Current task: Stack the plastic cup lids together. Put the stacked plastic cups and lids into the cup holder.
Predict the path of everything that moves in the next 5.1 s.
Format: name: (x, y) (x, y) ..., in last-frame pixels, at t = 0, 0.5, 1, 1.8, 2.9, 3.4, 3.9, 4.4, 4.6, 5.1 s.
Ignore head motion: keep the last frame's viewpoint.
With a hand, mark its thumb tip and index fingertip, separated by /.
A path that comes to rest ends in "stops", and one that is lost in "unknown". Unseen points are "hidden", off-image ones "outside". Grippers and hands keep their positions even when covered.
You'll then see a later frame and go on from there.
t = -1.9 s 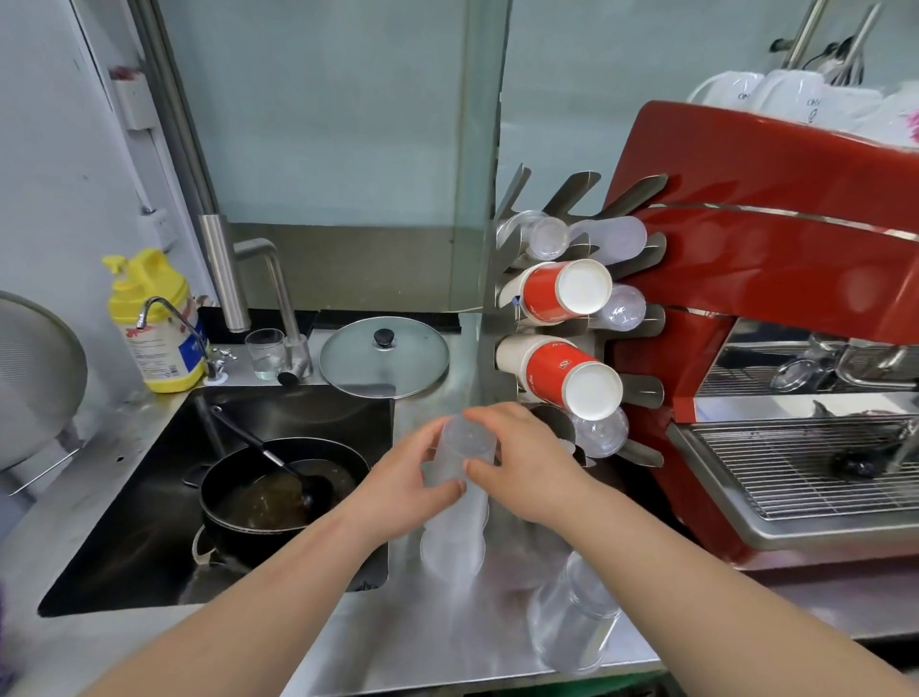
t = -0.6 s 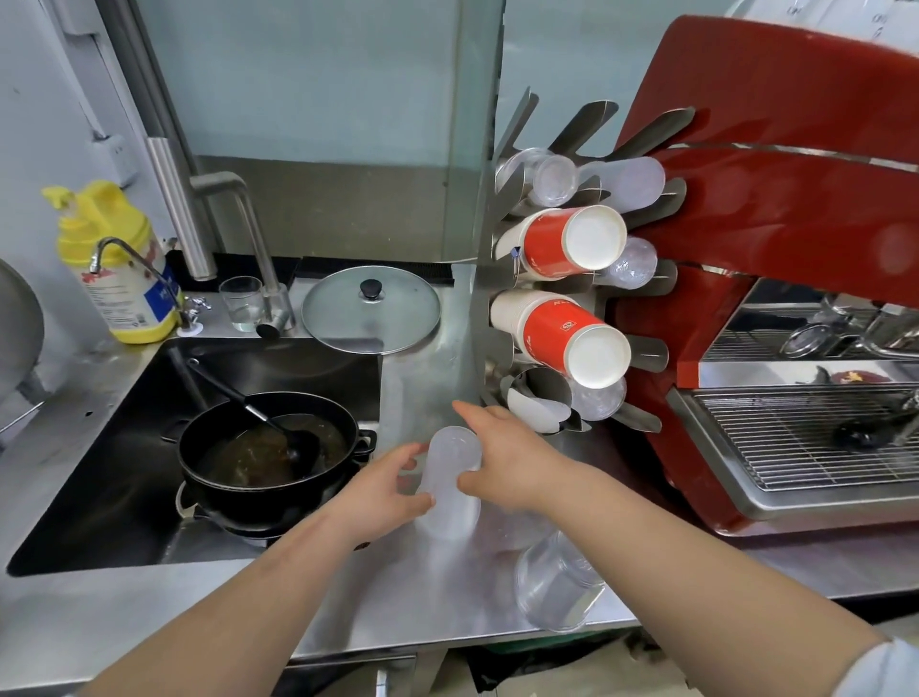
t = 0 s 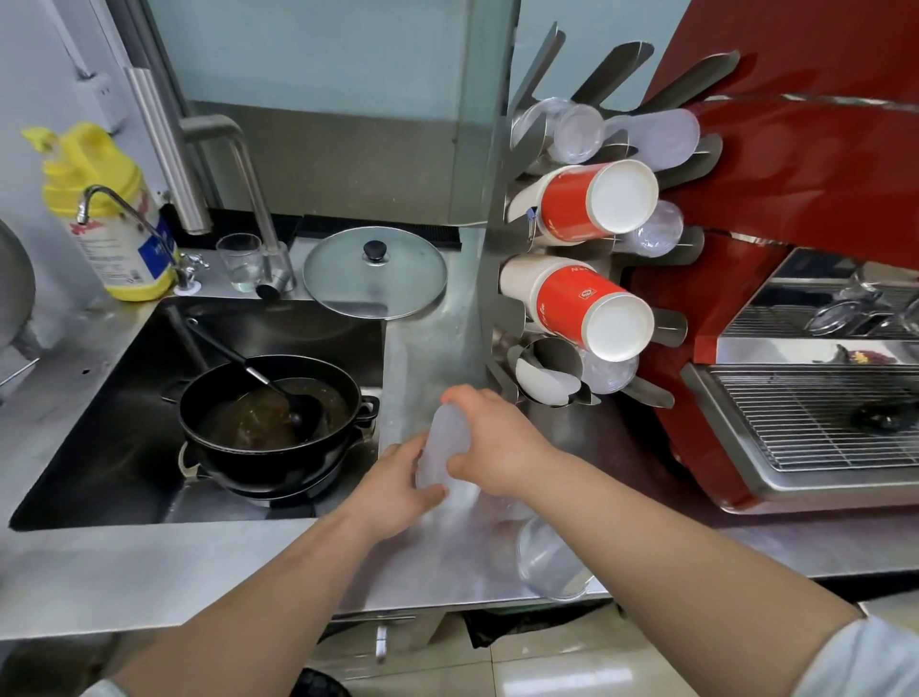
frosted plastic cup stack: (447, 458) (448, 451) (452, 309) (723, 81) (685, 111) (657, 130) (643, 143) (646, 142) (657, 131) (659, 143)
left hand: (446, 489)/(445, 442) (445, 486)/(437, 427) (449, 349)/(425, 264) (729, 116)/outside (674, 124)/(713, 49) (667, 130)/(694, 71) (653, 127)/(673, 96) (658, 124)/(660, 105) (667, 106)/(663, 101) (690, 219)/(675, 207)
right hand: (454, 457)/(440, 400) (457, 471)/(447, 405) (478, 338)/(467, 224) (838, 80)/outside (741, 107)/(777, 3) (704, 131)/(737, 46) (683, 150)/(697, 85) (704, 144)/(708, 103) (732, 115)/(726, 97) (746, 232)/(722, 215)

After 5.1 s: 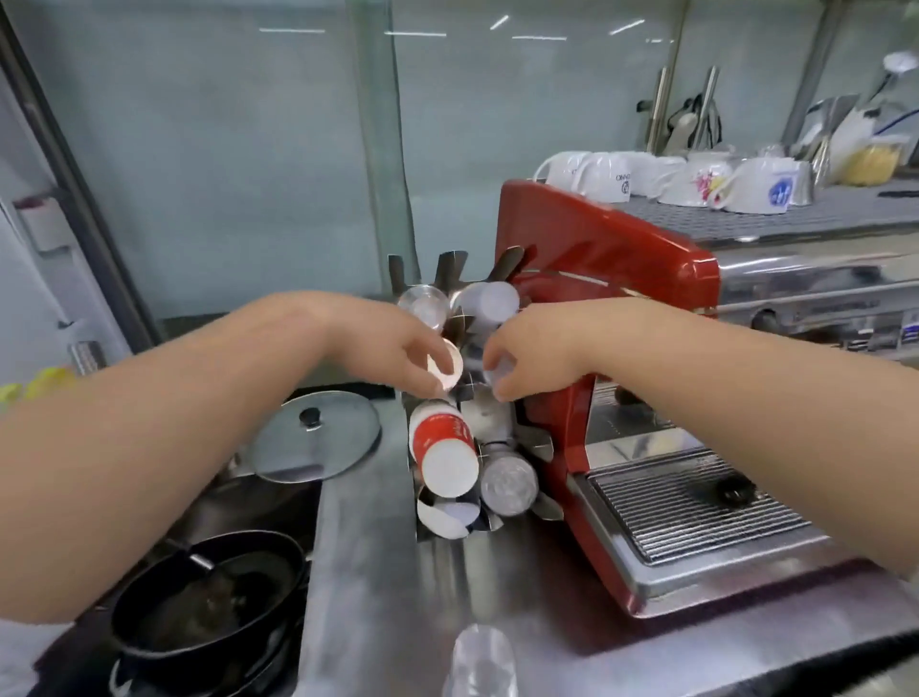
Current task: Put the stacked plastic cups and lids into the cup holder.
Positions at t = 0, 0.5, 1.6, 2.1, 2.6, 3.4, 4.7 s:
clear plastic cup stack: (481, 665) (481, 665) outside (513, 695) (531, 637) (587, 417) (530, 325)
left hand: (444, 390)/(454, 374) (433, 651)/(447, 595) outside/(485, 679) outside/(487, 648) (502, 689)/(503, 610) (552, 465)/(535, 379) (517, 354)/(534, 316)
right hand: (495, 387)/(494, 372) (509, 631)/(485, 573) outside/(495, 672) outside/(525, 635) (551, 685)/(539, 580) (606, 456)/(611, 349) (519, 353)/(547, 282)

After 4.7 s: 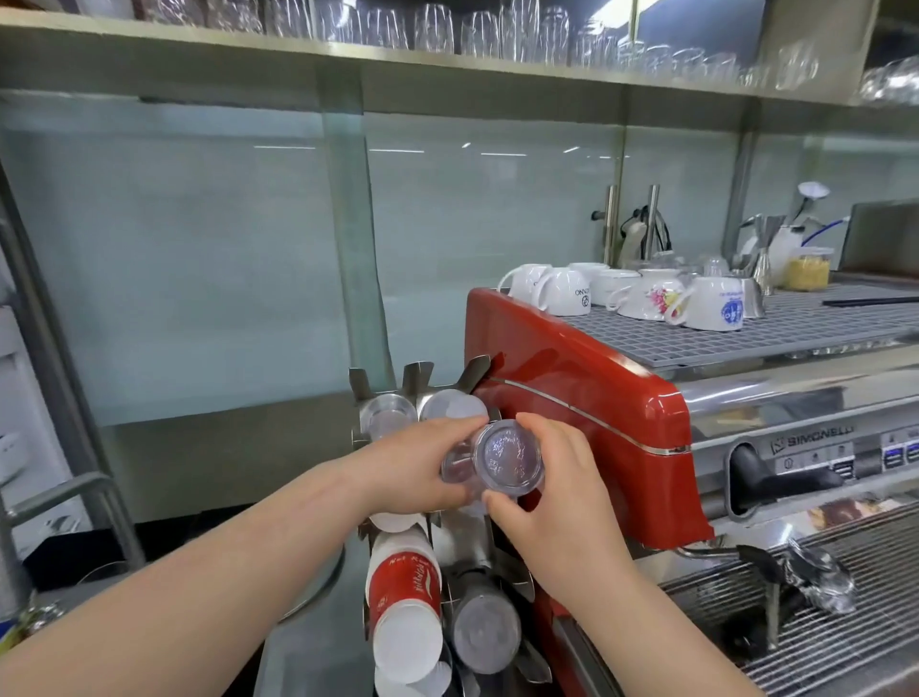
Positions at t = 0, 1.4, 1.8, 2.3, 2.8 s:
clear plastic cup stack: (494, 460) (478, 453) (478, 471) (472, 474) (468, 479)
left hand: (484, 489)/(500, 443) (465, 464)/(482, 424) (462, 477)/(479, 441) (455, 459)/(467, 453) (464, 467)/(461, 476)
right hand: (484, 494)/(510, 413) (471, 477)/(487, 412) (473, 496)/(482, 435) (471, 502)/(477, 437) (466, 504)/(480, 445)

